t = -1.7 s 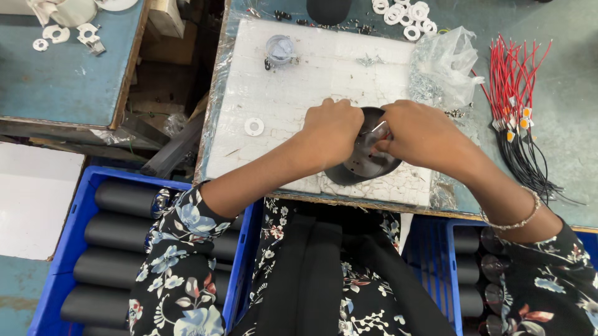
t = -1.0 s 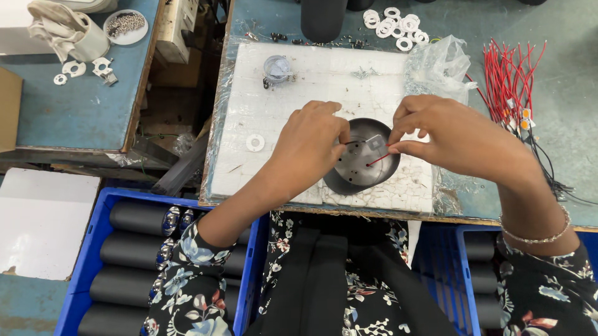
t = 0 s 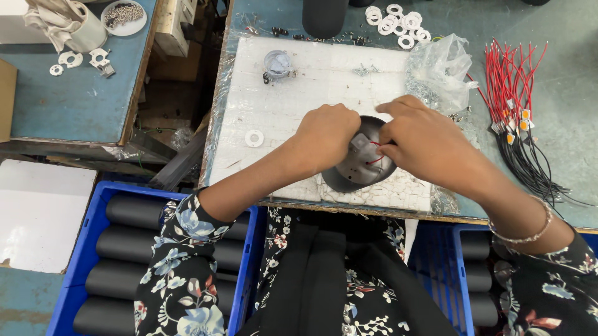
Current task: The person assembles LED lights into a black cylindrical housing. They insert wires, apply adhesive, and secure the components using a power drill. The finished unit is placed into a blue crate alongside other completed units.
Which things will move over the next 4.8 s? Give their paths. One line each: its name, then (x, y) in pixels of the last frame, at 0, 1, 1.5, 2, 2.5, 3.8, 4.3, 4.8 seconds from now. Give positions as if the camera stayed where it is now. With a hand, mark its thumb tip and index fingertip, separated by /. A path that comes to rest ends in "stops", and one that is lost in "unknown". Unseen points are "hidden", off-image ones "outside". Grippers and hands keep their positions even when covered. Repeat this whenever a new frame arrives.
black cylindrical housing: (360, 156) (363, 157) (363, 159) (359, 176) (356, 171) (343, 162) (345, 161) (349, 161)
LED chip with red and black wires: (360, 142) (353, 144) (360, 142) (357, 169) (357, 160) (355, 154) stops
small flat adhesive applicator: (287, 74) (287, 74) (287, 74) (287, 74) (287, 74) hidden (278, 54) (283, 59)
left hand: (339, 139)/(343, 135) (346, 145)/(340, 142) (344, 145)/(348, 142) (348, 185)/(344, 174) (344, 169)/(350, 157) (341, 164)/(348, 154) (344, 163)/(350, 153) (346, 163)/(353, 153)
right hand: (382, 149)/(387, 148) (363, 163)/(361, 153) (374, 149)/(379, 144) (370, 176)/(373, 170) (348, 218)/(362, 146) (279, 58)/(277, 54) (287, 49)/(286, 50) (296, 53)/(294, 57)

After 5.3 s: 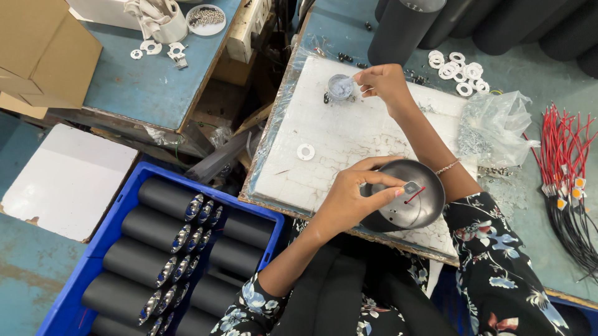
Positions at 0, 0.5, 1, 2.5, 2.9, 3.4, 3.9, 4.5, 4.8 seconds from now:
LED chip with red and black wires: (411, 188) (409, 185) (410, 184) (409, 175) stops
small flat adhesive applicator: (349, 82) (348, 90) (350, 78) (398, 102) (433, 170) (408, 180) (408, 182) (424, 178) (421, 174)
left hand: (396, 195)/(403, 187) (392, 193)/(402, 183) (395, 193)/(402, 184) (394, 185)/(398, 179) (389, 181)/(397, 178) (389, 182)/(396, 181) (389, 181)/(396, 184) (393, 185)/(399, 181) (395, 186)/(399, 182)
right hand: (359, 77)/(355, 78) (358, 80)/(358, 85) (357, 73)/(356, 72) (419, 101)/(407, 103) (448, 182)/(453, 170) (421, 200)/(418, 190) (418, 204)/(417, 194) (447, 184)/(448, 175) (449, 177)/(446, 168)

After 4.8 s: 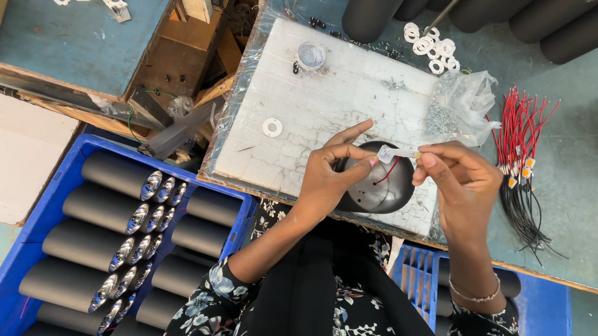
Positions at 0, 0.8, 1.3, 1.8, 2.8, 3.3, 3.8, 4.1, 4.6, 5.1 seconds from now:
LED chip with red and black wires: (385, 154) (387, 155) (388, 154) (388, 155) (390, 154) (394, 164) (388, 163) (390, 169) (384, 172) (382, 165)
small flat adhesive applicator: (404, 153) (405, 159) (396, 163) (406, 158) (342, 87) (322, 64) stops
left hand: (373, 165)/(377, 161) (371, 164)/(378, 160) (372, 164)/(378, 160) (374, 165)/(379, 161) (373, 165)/(379, 158) (376, 172)/(380, 165) (372, 170)/(380, 159) (375, 179)/(381, 173) (375, 183)/(379, 168) (381, 183)/(378, 170)
right hand: (427, 158)/(424, 148) (429, 162)/(428, 154) (410, 176)/(414, 171) (419, 168)/(427, 164) (429, 160)/(434, 161) (330, 66)/(328, 62) (409, 164)/(400, 156) (405, 181)/(402, 168) (408, 185)/(396, 169) (403, 174)/(403, 160)

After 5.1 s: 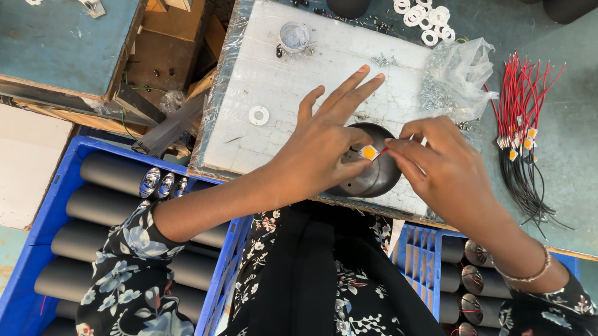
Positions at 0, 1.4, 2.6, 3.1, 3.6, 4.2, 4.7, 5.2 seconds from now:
left hand: (369, 171)/(365, 157) (338, 168)/(340, 150) (336, 166)/(343, 159) (339, 168)/(345, 162) (345, 169)/(347, 155) (344, 172)/(346, 162) (349, 164)/(352, 150) (346, 170)/(350, 155)
right hand: (392, 160)/(392, 146) (381, 162)/(383, 154) (371, 170)/(371, 165) (370, 169)/(369, 165) (370, 167)/(367, 167) (389, 196)/(374, 175) (375, 205)/(365, 180) (363, 207)/(365, 178)

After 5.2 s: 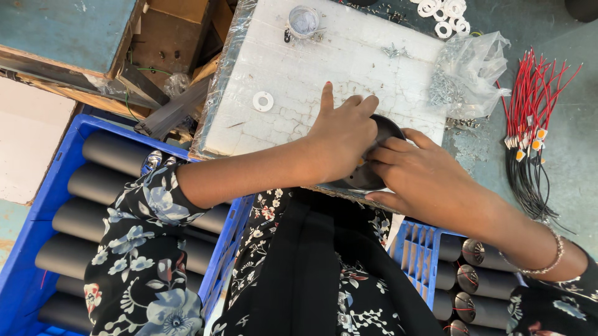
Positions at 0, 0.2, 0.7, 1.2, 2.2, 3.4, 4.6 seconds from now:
left hand: (352, 161)/(356, 146) (347, 160)/(350, 145) (359, 155)/(356, 142) (353, 154)/(350, 143) (353, 144)/(350, 139) (355, 148)/(355, 140) (259, 116)/(257, 126)
right hand: (369, 200)/(371, 170) (368, 200)/(372, 170) (364, 199)/(373, 170) (360, 196)/(369, 170) (350, 200)/(374, 171) (371, 201)/(371, 168) (450, 195)/(463, 192)

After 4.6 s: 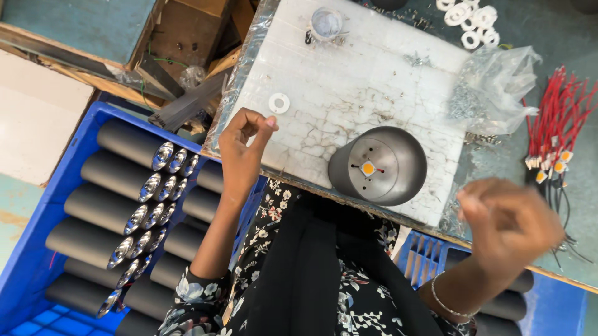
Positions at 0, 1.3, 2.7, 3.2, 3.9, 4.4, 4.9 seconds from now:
black cylindrical housing: (379, 167) (366, 176) (374, 172) (370, 168) (373, 186) (373, 192) (375, 194)
LED chip with red and black wires: (368, 169) (360, 176) (362, 171) (368, 166) (363, 181) hidden hidden
white plastic retaining ring: hidden (476, 39) (468, 55) (369, 170) (363, 182) hidden hidden
left hand: (273, 117)/(270, 127) (322, 147)/(315, 160) (354, 211)/(337, 133) (358, 208)/(340, 132) (357, 231)/(373, 145) (363, 181)/(367, 171) (364, 178)/(365, 173)
right hand: (456, 201)/(469, 198) (462, 44)/(460, 32) (481, 109)/(482, 82) (373, 183)/(376, 158) (365, 218)/(372, 184) (366, 223)/(371, 194) (366, 222)/(370, 191)

